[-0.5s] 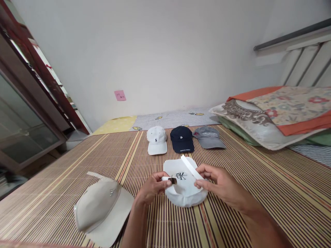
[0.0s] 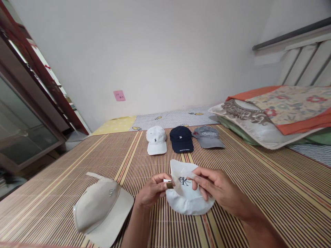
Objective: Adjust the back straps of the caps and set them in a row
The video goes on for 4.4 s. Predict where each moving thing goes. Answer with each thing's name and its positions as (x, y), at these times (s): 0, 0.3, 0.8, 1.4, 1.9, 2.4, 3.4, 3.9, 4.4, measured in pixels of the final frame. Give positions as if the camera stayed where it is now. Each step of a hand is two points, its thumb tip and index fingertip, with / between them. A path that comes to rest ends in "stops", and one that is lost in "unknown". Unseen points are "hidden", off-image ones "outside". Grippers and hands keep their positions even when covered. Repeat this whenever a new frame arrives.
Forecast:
left hand: (169, 184)/(171, 186) (170, 186)/(170, 189) (170, 186)/(170, 188) (171, 184)/(172, 188) (173, 185)/(172, 191) (170, 183)/(171, 189) (168, 184)/(168, 189) (172, 184)/(172, 193) (172, 183)/(172, 191)
right hand: (191, 177)/(194, 189) (184, 181)/(186, 192) (182, 185)/(186, 196) (184, 186)/(190, 198) (183, 189)/(187, 198) (195, 172)/(191, 176) (191, 190)/(184, 190) (189, 193)/(182, 194) (191, 187)/(187, 193)

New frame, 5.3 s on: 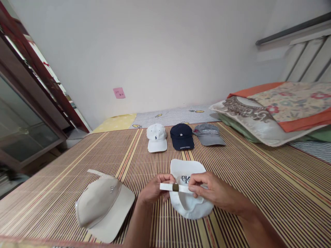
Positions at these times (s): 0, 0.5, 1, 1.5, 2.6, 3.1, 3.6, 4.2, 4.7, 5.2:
white CK baseball cap: (190, 190) (190, 190) (188, 188) (188, 188) (188, 188) (187, 189) (187, 189) (187, 189) (183, 189) (182, 188)
left hand: (174, 179)/(174, 188) (172, 196)/(175, 184) (171, 186)/(166, 180) (169, 187)/(170, 181) (172, 186)/(168, 187) (171, 185)/(167, 188) (165, 185)/(166, 182) (170, 186)/(171, 186) (166, 180)/(168, 181) (156, 174)/(159, 173)
right hand: (188, 188)/(194, 197) (187, 188)/(193, 197) (192, 184)/(198, 193) (195, 190)/(199, 196) (195, 192)/(199, 197) (197, 203)/(197, 202) (197, 188)/(195, 189) (216, 182)/(202, 178) (201, 185)/(198, 185) (210, 181)/(201, 176)

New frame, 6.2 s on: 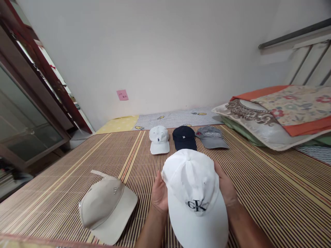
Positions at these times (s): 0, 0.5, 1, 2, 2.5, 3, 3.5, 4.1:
white CK baseball cap: (194, 196) (193, 197) (192, 196) (194, 197) (197, 197) (193, 191) (190, 186) (186, 187)
left hand: (161, 169)/(173, 166) (165, 167)/(185, 166) (163, 167)/(182, 163) (164, 166)/(184, 162) (164, 167)/(181, 164) (168, 167)/(184, 166) (166, 167)/(180, 165) (162, 167)/(174, 163)
right hand: (208, 160)/(190, 158) (209, 160)/(188, 162) (205, 159)/(185, 159) (214, 161)/(191, 160) (209, 168)/(191, 168) (214, 166)/(196, 166) unknown

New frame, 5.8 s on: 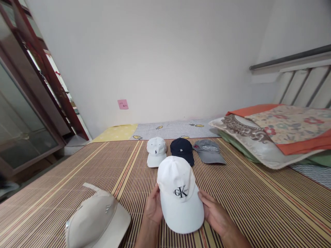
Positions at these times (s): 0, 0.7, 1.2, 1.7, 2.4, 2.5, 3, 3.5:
white CK baseball cap: (179, 194) (213, 178) (218, 179) (220, 185) (223, 188) (223, 188) (223, 189) (227, 191)
left hand: (160, 184)/(165, 179) (171, 188)/(175, 188) (173, 189)/(177, 191) stops
right hand: (198, 191)/(196, 188) (231, 182)/(231, 177) (236, 182)/(234, 178) (243, 188)/(236, 183) (249, 192)/(241, 186) (249, 190)/(242, 184) (242, 185)/(236, 179) (246, 191)/(240, 185)

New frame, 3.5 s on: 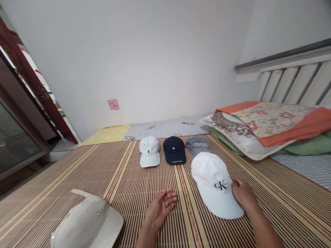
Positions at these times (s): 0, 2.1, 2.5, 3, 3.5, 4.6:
left hand: (167, 189)/(170, 190) (172, 196)/(176, 200) (173, 195)/(176, 200) (172, 196)/(176, 199) (171, 197)/(175, 199) (160, 231)/(159, 212)
right hand: (233, 183)/(228, 178) (218, 154)/(208, 157) (227, 159)/(222, 161) unknown

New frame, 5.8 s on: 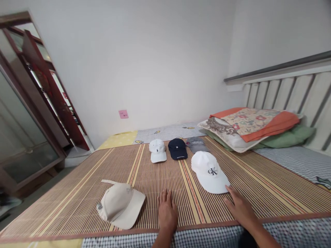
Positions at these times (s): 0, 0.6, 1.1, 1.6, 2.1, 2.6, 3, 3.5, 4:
left hand: (171, 202)/(170, 191) (172, 203)/(171, 192) (171, 203)/(170, 192) (171, 202)/(170, 191) (171, 202)/(170, 192) (171, 201)/(170, 191) (171, 201)/(170, 192) (156, 217)/(159, 213) (137, 220)/(135, 211)
right hand: (227, 196)/(225, 186) (231, 198)/(228, 189) (229, 196)/(226, 187) (227, 196)/(225, 187) (220, 195)/(216, 185) (204, 205)/(200, 194) (204, 205)/(202, 195) (207, 204)/(203, 201) (209, 203)/(206, 204)

